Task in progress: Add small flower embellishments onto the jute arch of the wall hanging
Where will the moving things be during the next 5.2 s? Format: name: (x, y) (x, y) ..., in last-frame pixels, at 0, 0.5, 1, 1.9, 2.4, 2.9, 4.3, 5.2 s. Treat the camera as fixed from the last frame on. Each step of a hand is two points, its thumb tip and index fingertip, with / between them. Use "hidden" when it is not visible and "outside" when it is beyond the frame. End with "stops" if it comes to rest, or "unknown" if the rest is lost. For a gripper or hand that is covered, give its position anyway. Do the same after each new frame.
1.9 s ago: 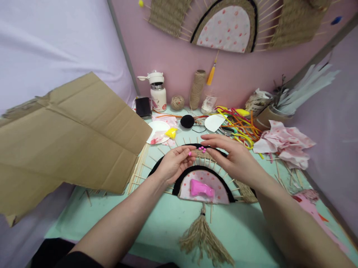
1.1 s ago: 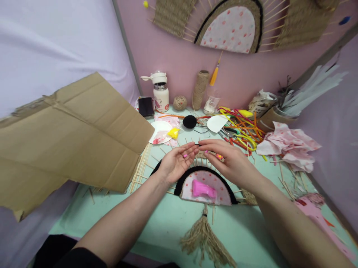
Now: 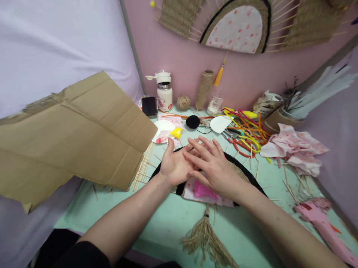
small pink clay ball: hidden (187, 155) hidden hidden hidden (187, 159) (205, 149) (209, 151)
left hand: (172, 133)/(197, 137) (171, 133)/(195, 135) (174, 137)/(196, 138) (171, 135)/(192, 134) (167, 135)/(190, 132) (171, 138)/(195, 137) (167, 136)/(184, 136) (194, 148)/(198, 148)
right hand: (190, 170)/(184, 155) (190, 169)/(184, 155) (191, 170)/(183, 152) (184, 187)/(176, 161) (188, 185)/(181, 158) (188, 181)/(183, 155) (207, 148)/(207, 151) (215, 146)/(213, 149)

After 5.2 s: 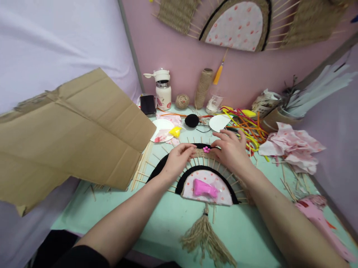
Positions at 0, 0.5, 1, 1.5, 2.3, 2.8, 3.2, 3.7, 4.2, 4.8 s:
left hand: (193, 147)/(197, 147) (207, 151)/(208, 148) (204, 150)/(205, 146) (204, 149)/(205, 146) (205, 155)/(202, 147) (206, 158)/(202, 149) stops
right hand: (213, 145)/(211, 148) (220, 154)/(210, 150) (222, 157)/(207, 150) (220, 159)/(206, 152) (222, 154)/(210, 148) (219, 158)/(205, 149) (218, 158)/(205, 150) (217, 157)/(205, 148) stops

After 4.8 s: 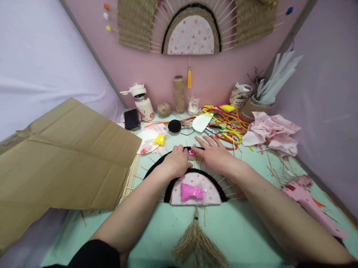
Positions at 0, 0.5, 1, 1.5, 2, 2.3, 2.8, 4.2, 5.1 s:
bag of yellow clay: (160, 139) (160, 139) (160, 139) (160, 139) (161, 140) (161, 139) (182, 135) (191, 139) (191, 136)
left hand: (192, 164)/(187, 153) (192, 165)/(189, 152) (191, 165)/(189, 151) (190, 162)/(189, 148) (162, 143)/(156, 136) (164, 142)/(158, 136) (180, 142)/(187, 127) (192, 143)/(194, 135) (192, 141)/(189, 151)
right hand: (204, 156)/(192, 148) (205, 159)/(192, 151) (208, 160)/(192, 152) (209, 157)/(195, 147) (205, 154)/(200, 142) (203, 155)/(199, 145) (201, 135)/(198, 138) (203, 141)/(202, 143) (191, 144)/(195, 149)

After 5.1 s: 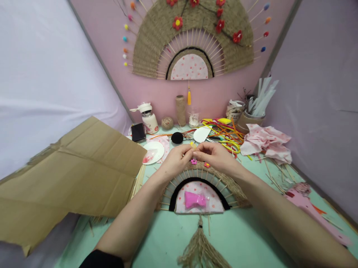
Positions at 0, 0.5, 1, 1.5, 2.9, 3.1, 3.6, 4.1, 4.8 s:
bag of yellow clay: (192, 146) (195, 146) (193, 150) (191, 150) hidden (158, 154) stops
tiny yellow clay ball: hidden hidden hidden hidden (198, 146) (195, 147) (190, 148) (187, 145) (183, 140)
left hand: (194, 151)/(192, 159) (194, 154)/(187, 160) (195, 154)/(198, 145) (194, 153)/(195, 147) (177, 153)/(174, 147) (197, 148)/(197, 155) (195, 148)/(195, 148) (189, 141)/(188, 147) (187, 139)/(188, 147)
right hand: (193, 153)/(196, 157) (202, 151)/(207, 156) (201, 151)/(204, 155) (199, 150)/(193, 149) (197, 147)/(198, 148) (195, 151)/(193, 153) (200, 147)/(196, 143) stops

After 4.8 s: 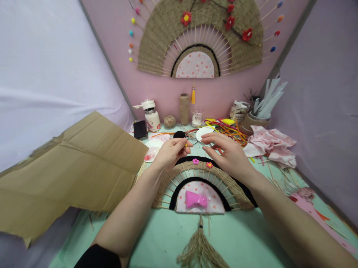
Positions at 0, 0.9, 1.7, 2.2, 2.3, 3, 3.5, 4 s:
tiny yellow clay ball: (187, 139) hidden (195, 151) (196, 152) (198, 149) (195, 161) stops
left hand: (192, 138)/(192, 146) (194, 145)/(191, 139) (198, 150)/(197, 136) (197, 147)/(195, 136) (190, 141)/(188, 133) (182, 137)/(180, 130) (181, 133)/(184, 135) (181, 134)/(183, 134)
right hand: (205, 146)/(200, 144) (206, 146)/(201, 144) (202, 148)/(197, 148) (199, 150)/(197, 152) (200, 149)/(198, 151) (197, 159)/(197, 163) (198, 157)/(196, 158) (205, 166)/(196, 160)

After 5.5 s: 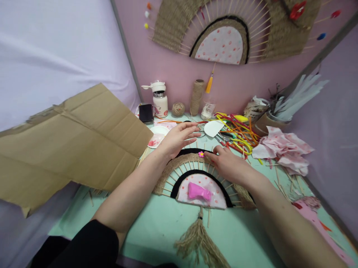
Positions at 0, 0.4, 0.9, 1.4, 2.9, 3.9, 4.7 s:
bag of pink clay: (199, 192) (199, 192) (199, 192) (199, 192) (198, 170) (187, 159) (187, 165)
left hand: (198, 126)/(199, 125) (203, 135)/(202, 133) (203, 136)/(201, 132) (203, 135)/(202, 132) (203, 177)/(202, 169) (191, 162)/(193, 151) (192, 168)/(194, 157)
right hand: (213, 160)/(204, 155) (212, 163)/(200, 155) (215, 165)/(199, 153) (213, 163)/(199, 153) (224, 147)/(214, 139) (203, 167)/(187, 156) (204, 180)/(187, 168)

